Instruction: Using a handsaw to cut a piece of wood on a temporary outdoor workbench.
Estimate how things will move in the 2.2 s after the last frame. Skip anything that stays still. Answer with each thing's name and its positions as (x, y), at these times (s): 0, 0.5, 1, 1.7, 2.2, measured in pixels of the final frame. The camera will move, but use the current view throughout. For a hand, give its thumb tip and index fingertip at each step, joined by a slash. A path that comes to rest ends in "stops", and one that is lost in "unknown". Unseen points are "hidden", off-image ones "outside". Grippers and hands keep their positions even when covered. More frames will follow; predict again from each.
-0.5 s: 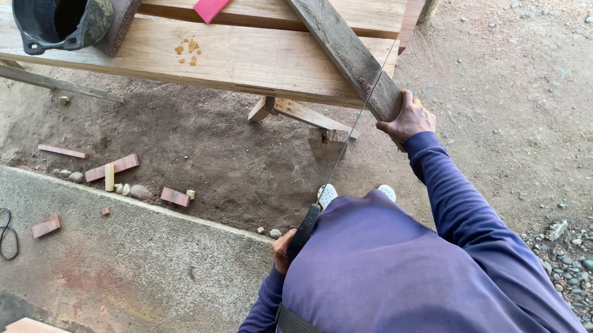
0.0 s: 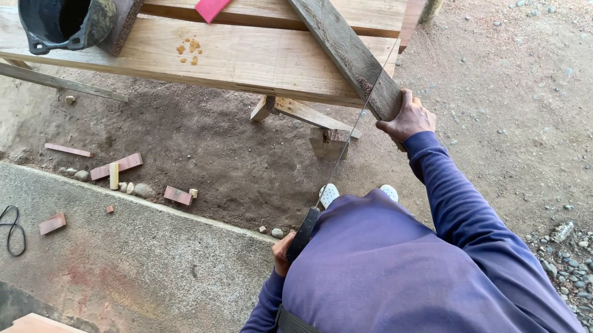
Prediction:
handsaw with black handle: (344, 149) (358, 120) (340, 149) (341, 142) (346, 140)
left hand: (308, 239)/(304, 238) (335, 190)/(330, 190) (311, 231)/(303, 232) (301, 221)/(300, 221) (307, 218)/(306, 213)
right hand: (376, 126)/(404, 92) (379, 123)/(405, 87) (376, 127)/(403, 90) (393, 109)/(417, 88) (401, 100)/(419, 87)

